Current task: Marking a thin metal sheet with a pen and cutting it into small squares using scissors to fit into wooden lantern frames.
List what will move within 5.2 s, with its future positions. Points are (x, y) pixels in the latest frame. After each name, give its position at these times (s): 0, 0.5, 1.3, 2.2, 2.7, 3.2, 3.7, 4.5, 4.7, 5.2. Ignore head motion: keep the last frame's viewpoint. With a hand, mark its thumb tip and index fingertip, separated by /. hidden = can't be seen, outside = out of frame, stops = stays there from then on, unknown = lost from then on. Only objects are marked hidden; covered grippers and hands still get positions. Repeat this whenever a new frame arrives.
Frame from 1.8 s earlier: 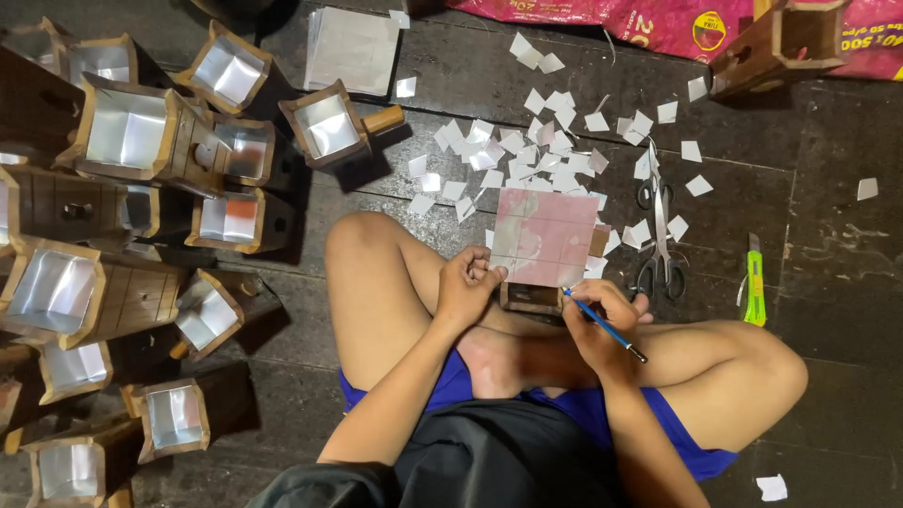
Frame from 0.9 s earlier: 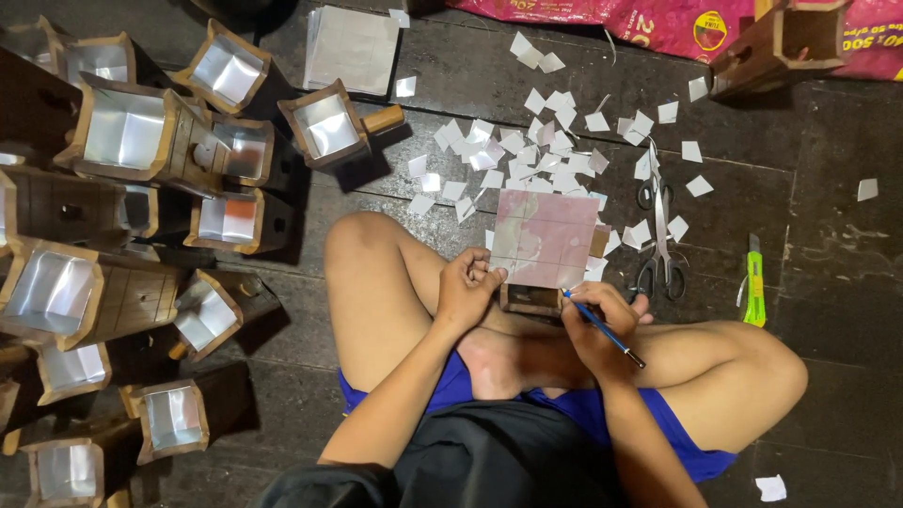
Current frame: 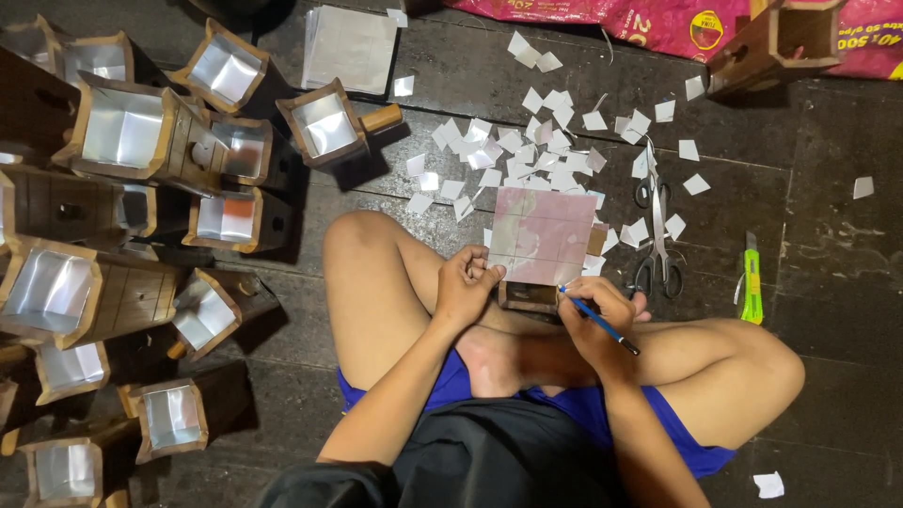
blue pen: (600, 322) (600, 321) (601, 320) (556, 312) (553, 310) (552, 308) (553, 308) (554, 307) (554, 308) (625, 323)
right hand: (559, 292)/(562, 301) (562, 294)/(564, 302) (564, 292)/(565, 298) (521, 290)/(523, 294) (518, 288)/(521, 291) (516, 286)/(520, 290) (518, 288)/(522, 292) (516, 288)/(520, 290) (516, 287)/(520, 291) (598, 286)/(600, 290)

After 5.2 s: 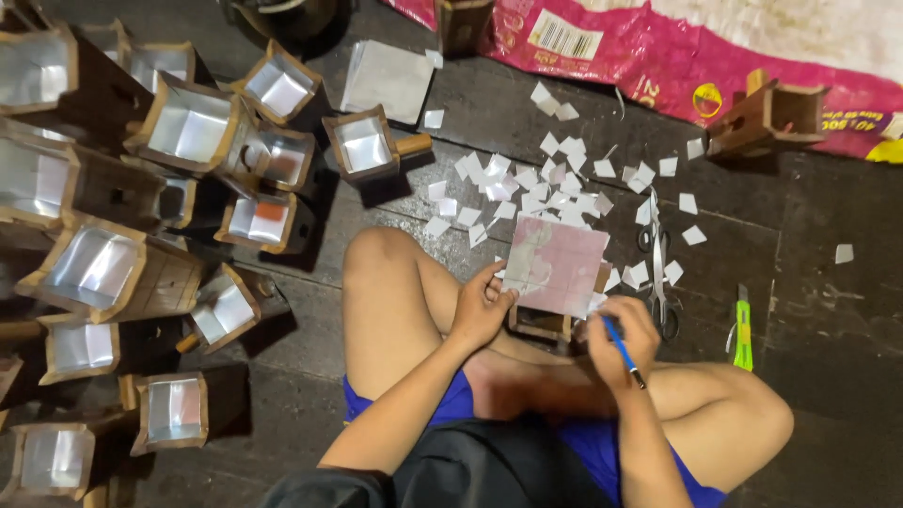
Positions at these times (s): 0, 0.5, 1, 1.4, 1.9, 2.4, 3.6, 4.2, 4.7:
thin square metal sheet with grid lines: (555, 265) (523, 248) (558, 279) (562, 299) (514, 272) (496, 268) (564, 228) (566, 233) (560, 238)
blue pen: (621, 349) hidden hidden hidden (631, 312) stops
small dark-handled scissors: (653, 248) (653, 248) (653, 248) (653, 248) (653, 248) (653, 248) (633, 245) hidden hidden
left hand: (512, 294)/(503, 268) (505, 293)/(490, 263) (545, 337)/(526, 301) (537, 326)/(532, 314) (489, 298)/(497, 301) (491, 296)/(474, 278) (561, 270)/(545, 258) (552, 276)/(537, 268) (547, 277)/(532, 276)
right hand: (597, 314)/(599, 317) (632, 338)/(629, 319) (614, 335)/(642, 295) (603, 324)/(621, 300) (642, 313)/(647, 308) (764, 318)/(770, 311) (643, 271)/(651, 260) (626, 267)/(630, 253) (626, 267)/(635, 254)

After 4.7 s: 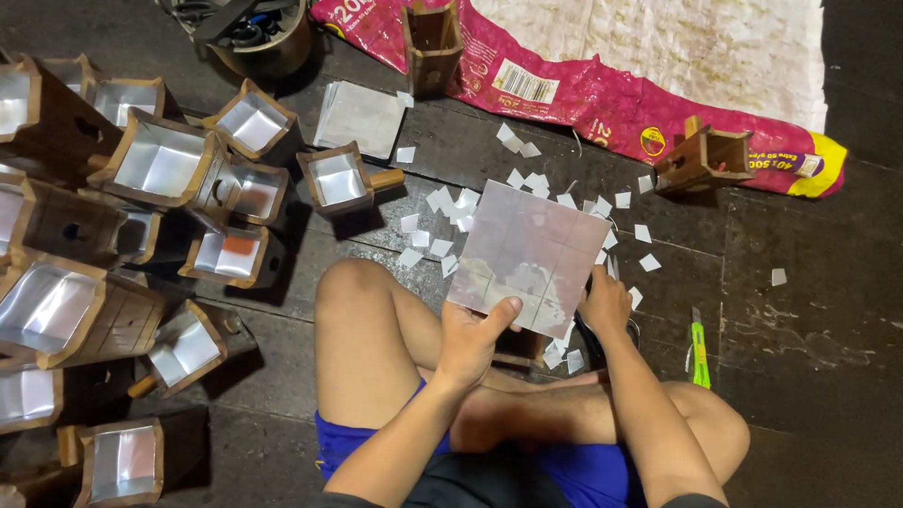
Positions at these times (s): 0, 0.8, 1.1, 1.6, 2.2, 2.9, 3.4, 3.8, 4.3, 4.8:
thin square metal sheet with grid lines: (529, 258) (526, 259) (534, 263) (557, 274) (566, 284) stops
small dark-handled scissors: hidden (614, 266) (622, 335) (581, 393) (582, 387) stops
left hand: (519, 295)/(505, 295) (525, 303)/(510, 281) (521, 310)/(518, 282) (545, 327)/(536, 302) (552, 333)/(547, 317) stops
right hand: (585, 292)/(592, 280) (605, 279)/(619, 262) (603, 359)/(629, 327) (571, 418)/(560, 371) (580, 409)/(558, 365) (574, 409)/(558, 370) (572, 411)/(560, 373) (573, 407)/(560, 369) (565, 405)/(563, 370) (567, 411)/(562, 372)

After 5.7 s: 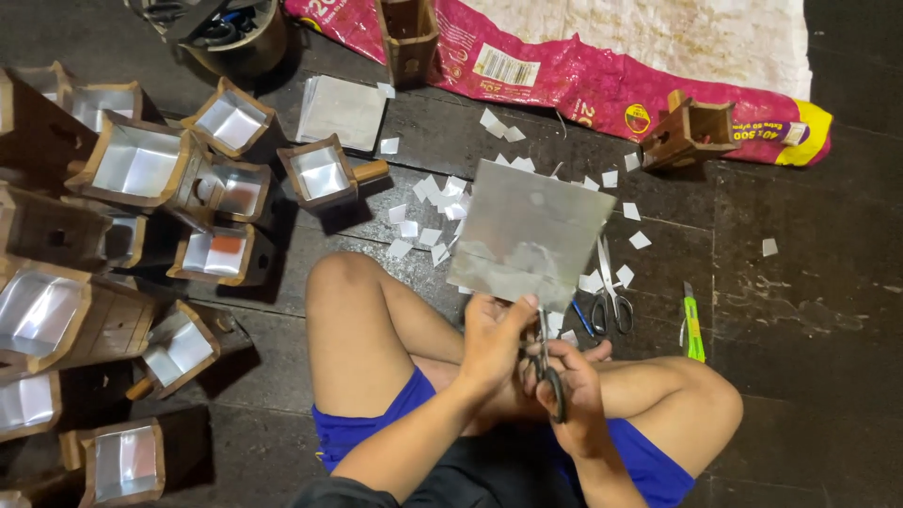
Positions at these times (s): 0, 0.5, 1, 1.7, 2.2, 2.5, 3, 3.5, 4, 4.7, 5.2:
thin square metal sheet with grid lines: (531, 236) (583, 258) (573, 261) (579, 258) (578, 255) (579, 254) (583, 255) (585, 259) (582, 257) (570, 268) (562, 254)
small dark-handled scissors: (546, 360) (550, 363) (549, 361) (555, 358) (555, 357) (556, 358) (561, 355) (562, 357) (559, 357) (639, 309) (613, 306)
left hand: (528, 302)/(524, 311) (514, 283)/(512, 272) (520, 289)/(511, 301) (533, 300)/(522, 300) (534, 300)/(519, 300) (534, 301)/(520, 299) (537, 305)/(524, 305) (541, 306)/(528, 305) (538, 306)/(523, 306) (524, 285)/(516, 289) (552, 300)/(549, 318)
right hand: (541, 386)/(531, 349) (543, 385)/(533, 348) (542, 380)/(534, 344) (548, 377)/(538, 345) (548, 382)/(541, 349) (549, 384)/(544, 351) (555, 378)/(547, 343) (555, 380)/(548, 346) (547, 378)/(547, 347) (606, 319)/(637, 299) (571, 311)/(609, 298)

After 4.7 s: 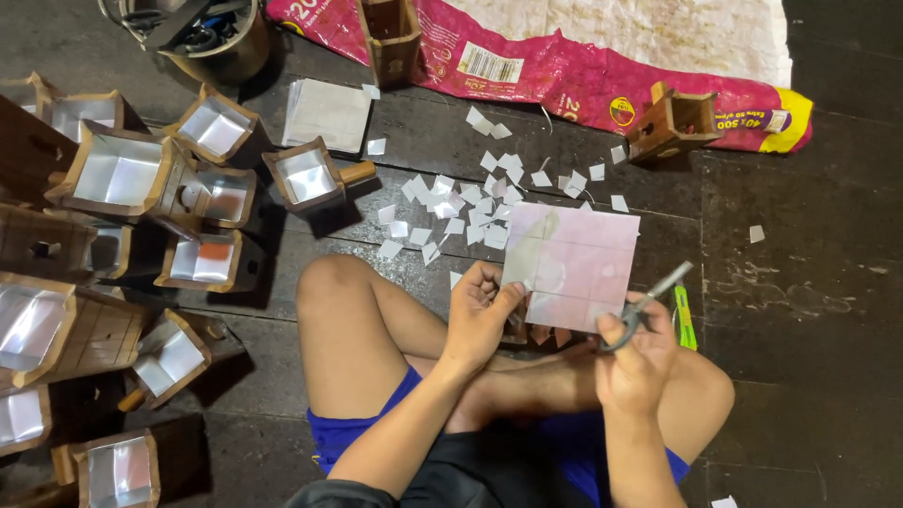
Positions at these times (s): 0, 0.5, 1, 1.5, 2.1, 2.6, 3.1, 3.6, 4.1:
thin square metal sheet with grid lines: (569, 268) (561, 255) (547, 253) (541, 255) (546, 257) stops
small dark-handled scissors: (638, 309) (612, 306) (620, 323) (557, 355) stops
left hand: (523, 286)/(515, 290) (551, 301)/(548, 319) (536, 297)/(532, 294) (534, 300)/(524, 299) (539, 305)/(520, 303) stops
right hand: (605, 319)/(636, 299) (570, 311)/(608, 298) (584, 342)/(611, 312) (551, 379)/(541, 340) (554, 372)/(543, 337) (551, 373)/(544, 339) stops

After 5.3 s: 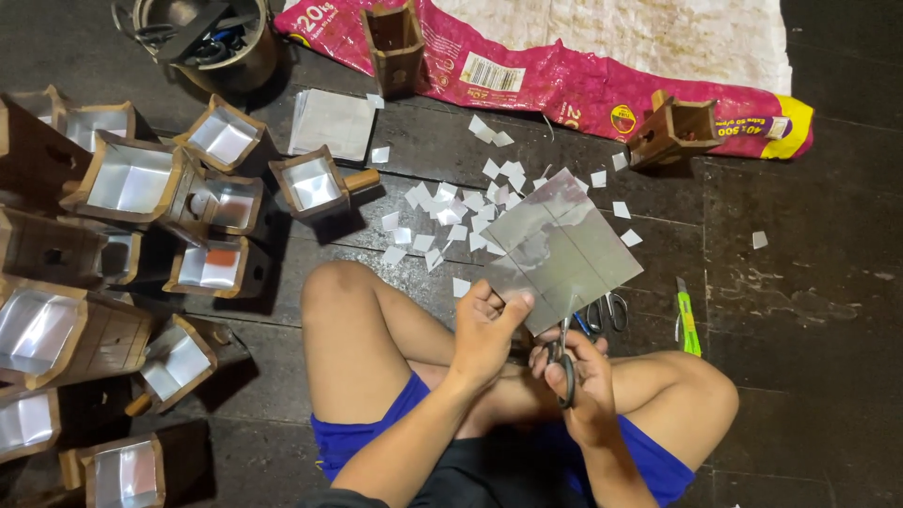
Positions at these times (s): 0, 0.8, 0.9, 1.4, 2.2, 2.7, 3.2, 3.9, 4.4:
left hand: (525, 303)/(519, 294) (533, 305)/(534, 292) stops

